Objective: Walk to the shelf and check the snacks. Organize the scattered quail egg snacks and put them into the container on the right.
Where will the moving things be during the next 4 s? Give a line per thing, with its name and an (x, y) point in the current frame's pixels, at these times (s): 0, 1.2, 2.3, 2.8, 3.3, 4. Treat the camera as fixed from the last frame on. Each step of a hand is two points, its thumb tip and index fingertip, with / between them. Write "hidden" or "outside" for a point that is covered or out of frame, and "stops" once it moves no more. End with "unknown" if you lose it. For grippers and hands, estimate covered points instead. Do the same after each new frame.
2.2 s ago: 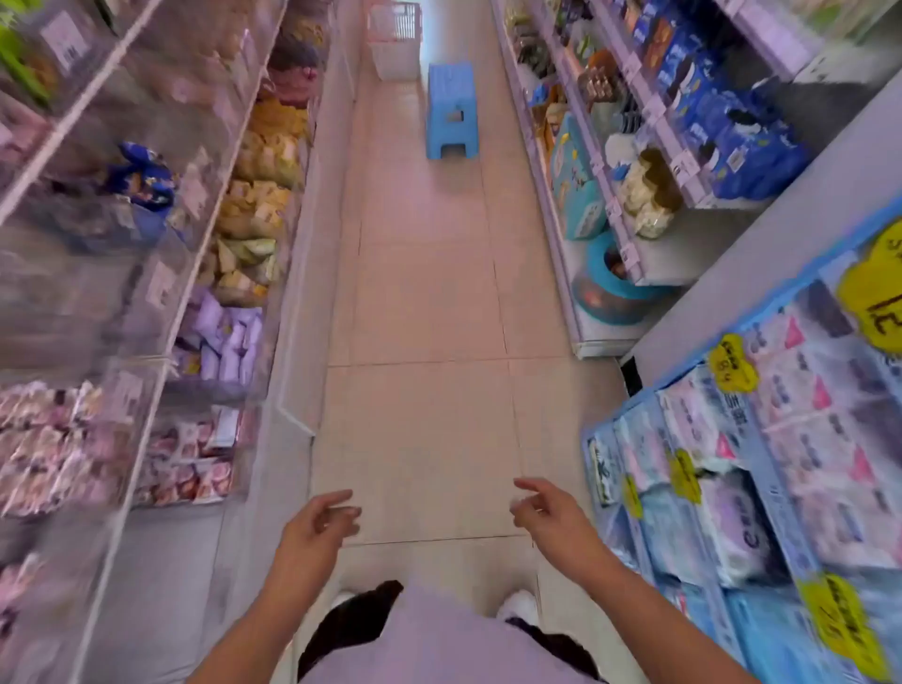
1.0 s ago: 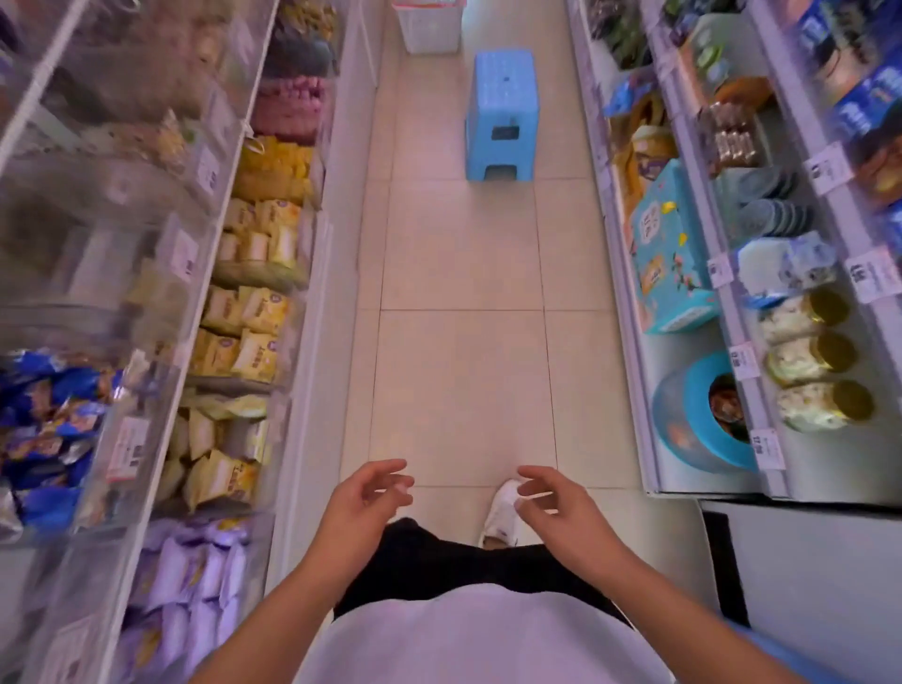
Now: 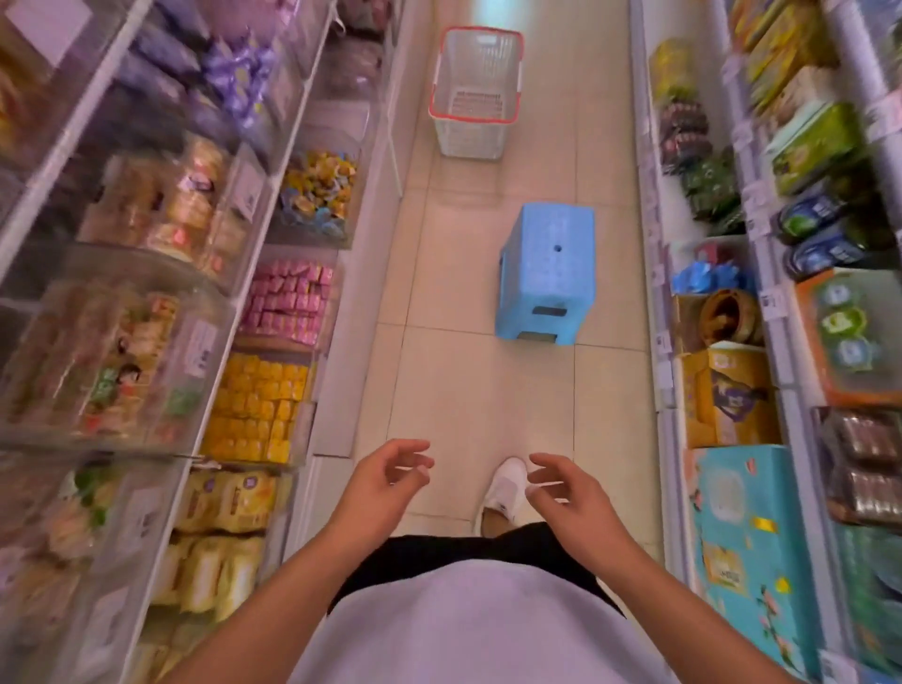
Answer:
left hand: (424, 472)/(431, 450) (375, 77)/(375, 67) (347, 147)/(337, 154) (339, 205)/(321, 201) (331, 203)/(300, 198) (319, 197)/(313, 191)
right hand: (531, 490)/(527, 461) (449, 64)/(441, 58) (373, 100)/(357, 114) (347, 178)/(331, 182) (334, 200)/(296, 190) (337, 195)/(308, 186)

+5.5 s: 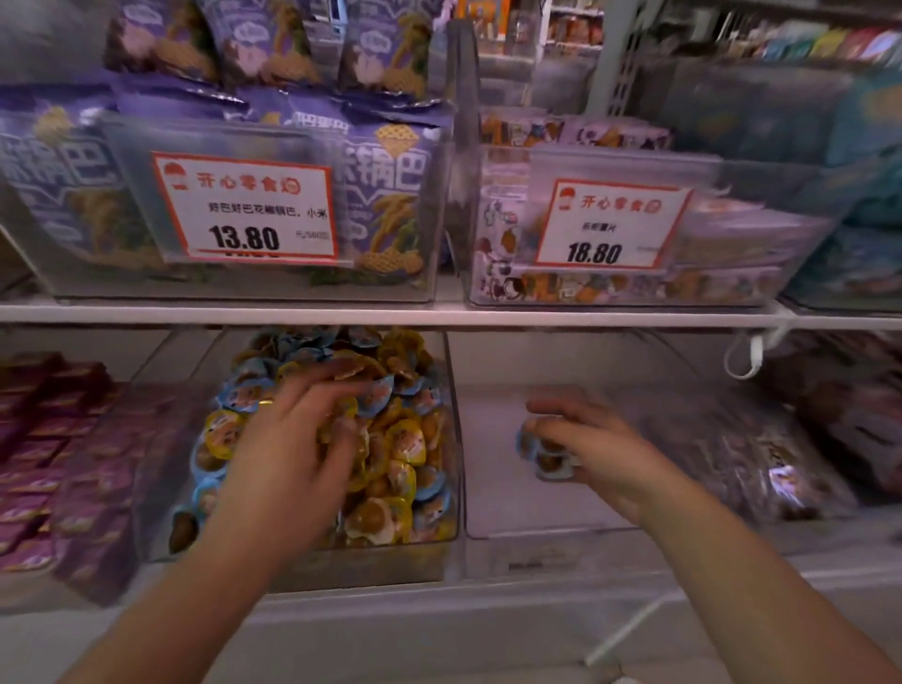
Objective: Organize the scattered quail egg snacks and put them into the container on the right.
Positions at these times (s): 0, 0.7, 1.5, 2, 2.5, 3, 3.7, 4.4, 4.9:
blue quail egg snack packets: (545, 448) (557, 471) (557, 471) (557, 471) (557, 471) (557, 471) (557, 471) hidden hidden
blue quail egg snack packets: hidden hidden (274, 368) (289, 387) (292, 383) (309, 403) (439, 439) (495, 482) hidden
left hand: (350, 423)/(366, 392) (296, 478)/(306, 479) (262, 422)/(289, 402) (291, 406)/(275, 378) (266, 374)/(275, 367) (302, 372)/(310, 372) (457, 432)/(445, 371) (317, 422)/(345, 404) (408, 531)/(419, 470)
right hand: (528, 422)/(528, 408) (368, 428)/(346, 378) (329, 347)/(325, 324) (304, 410)/(295, 387) (317, 409)/(305, 379) (319, 421)/(284, 381) (434, 379)/(382, 392) (533, 397)/(511, 392) (424, 458)/(394, 445)

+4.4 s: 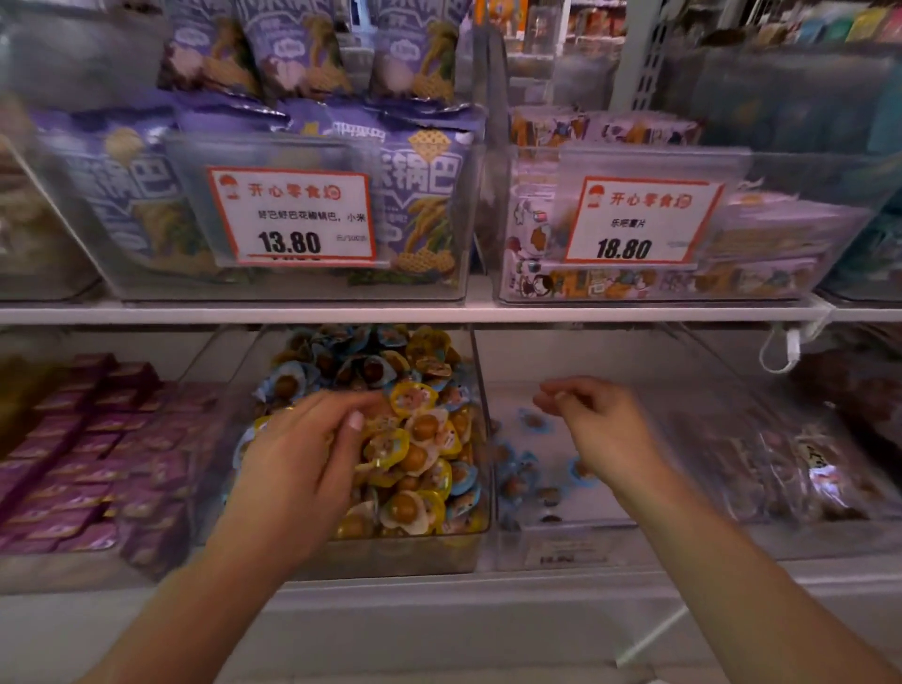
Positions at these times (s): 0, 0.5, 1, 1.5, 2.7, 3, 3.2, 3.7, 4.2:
blue quail egg snack packets: hidden hidden hidden hidden (263, 413) (260, 423) (258, 426) (274, 415) (454, 451)
left hand: (356, 416)/(380, 400) (443, 521)/(451, 464) (379, 428)/(385, 407) (487, 536)/(472, 453) (246, 377)/(278, 407) (230, 382)/(289, 417) (229, 383)/(288, 415) (245, 361)/(302, 412) (474, 463)/(444, 376)
right hand: (562, 393)/(540, 388) (456, 453)/(426, 440) (452, 515)/(446, 467) (487, 453)/(452, 442) (431, 387)/(425, 374) (410, 379)/(396, 342) (400, 373)/(400, 364) (390, 358)/(383, 354) (440, 377)/(401, 383)

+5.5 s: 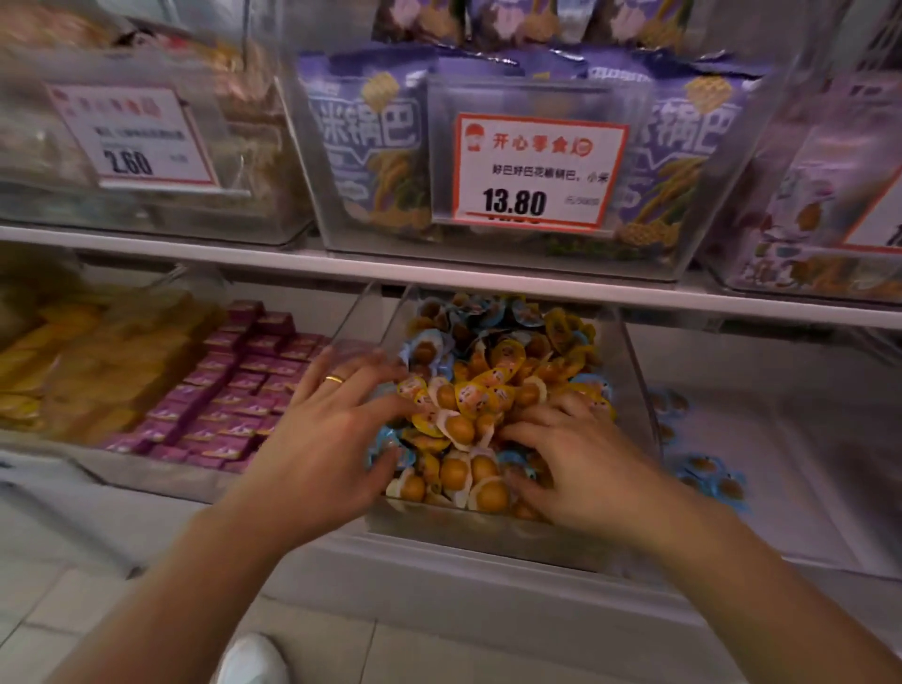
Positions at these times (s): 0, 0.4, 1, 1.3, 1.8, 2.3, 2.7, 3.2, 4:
blue quail egg snack packets: hidden (518, 458) (530, 418) (523, 396) (550, 420) (558, 425) (567, 417) (558, 417) (718, 456)
left hand: (400, 461)/(421, 417) (402, 484)/(398, 441) (410, 394)/(375, 379) (503, 417)/(483, 393) (443, 378)/(442, 337) (519, 432)/(518, 380) (491, 422)/(500, 374) (539, 364)/(546, 340) (539, 420)/(548, 387)
right hand: (499, 474)/(488, 425) (496, 477)/(502, 430) (508, 427)/(508, 397) (505, 389)/(485, 381) (515, 407)/(519, 392) (542, 376)/(525, 388) (568, 368)/(541, 387) (558, 354)/(507, 377) (733, 391)/(712, 395)

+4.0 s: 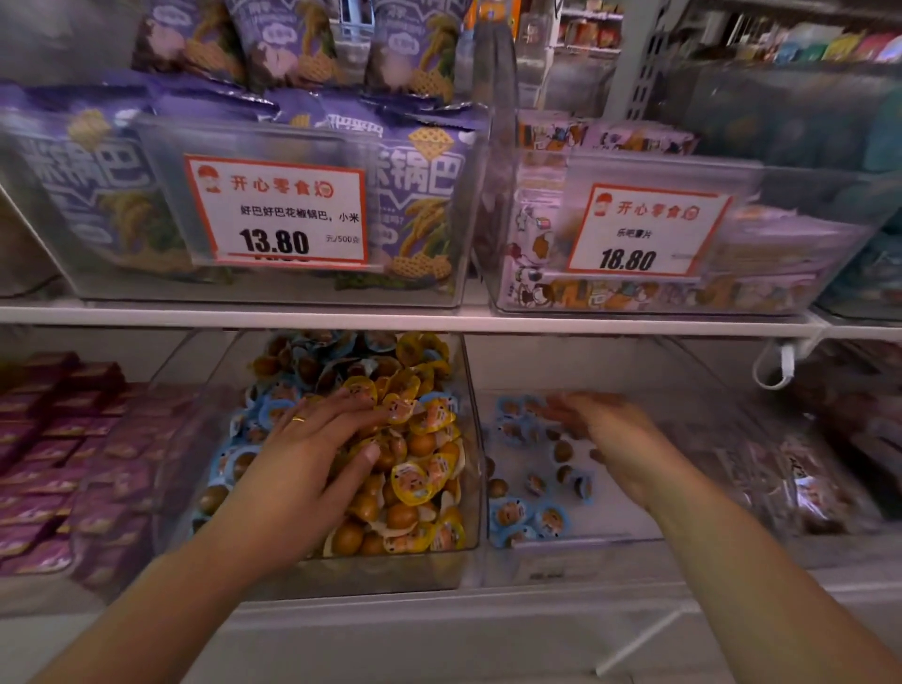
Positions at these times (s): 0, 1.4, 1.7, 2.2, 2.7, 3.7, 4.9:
blue quail egg snack packets: hidden (243, 451) (322, 384) (403, 403) (588, 476) hidden hidden
left hand: (375, 450)/(388, 413) (141, 476)/(175, 445) (197, 467)/(226, 440) (355, 432)/(344, 356) (325, 451)/(330, 433) (308, 448)/(303, 430) (265, 407)/(275, 407)
right hand: (559, 393)/(544, 399) (235, 457)/(223, 422) (307, 362)/(308, 364) (393, 365)/(375, 376) (578, 408)/(571, 436) (349, 460)/(341, 416) (324, 460)/(331, 443)

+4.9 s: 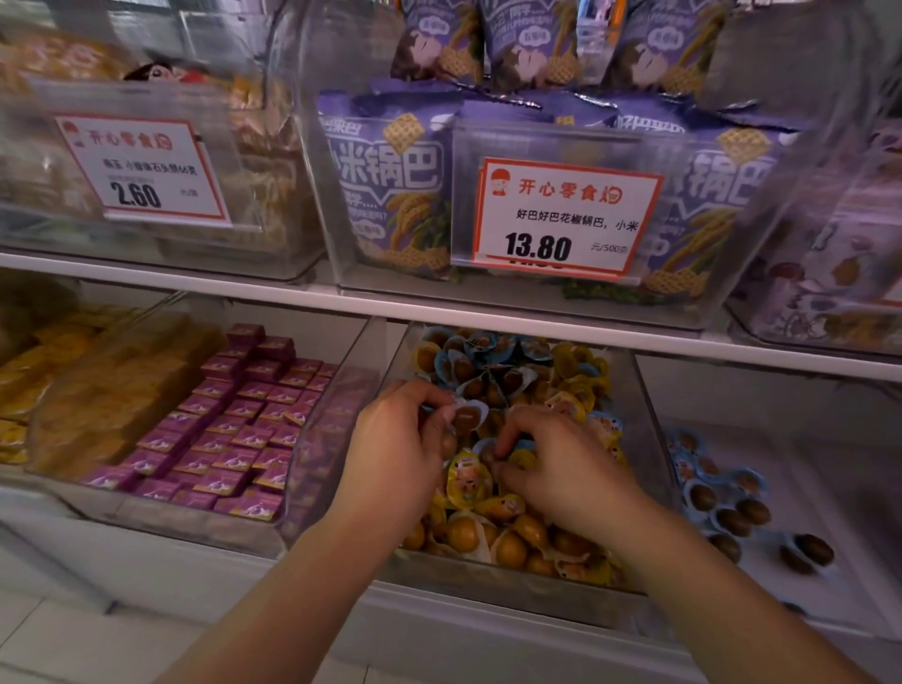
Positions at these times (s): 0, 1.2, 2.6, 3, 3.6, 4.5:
blue quail egg snack packets: (464, 417) (722, 450) hidden hidden hidden hidden
blue quail egg snack packets: hidden hidden hidden (533, 407) (606, 401) hidden
left hand: (443, 402)/(451, 403) (681, 495)/(689, 432) (369, 405)/(390, 389) (442, 432)/(450, 407) (501, 448)/(504, 413) (556, 519)/(521, 471)
right hand: (486, 462)/(495, 447) (699, 414)/(694, 401) (427, 393)/(453, 336) (516, 366)/(519, 361) (576, 387)/(578, 419) (531, 459)/(554, 453)

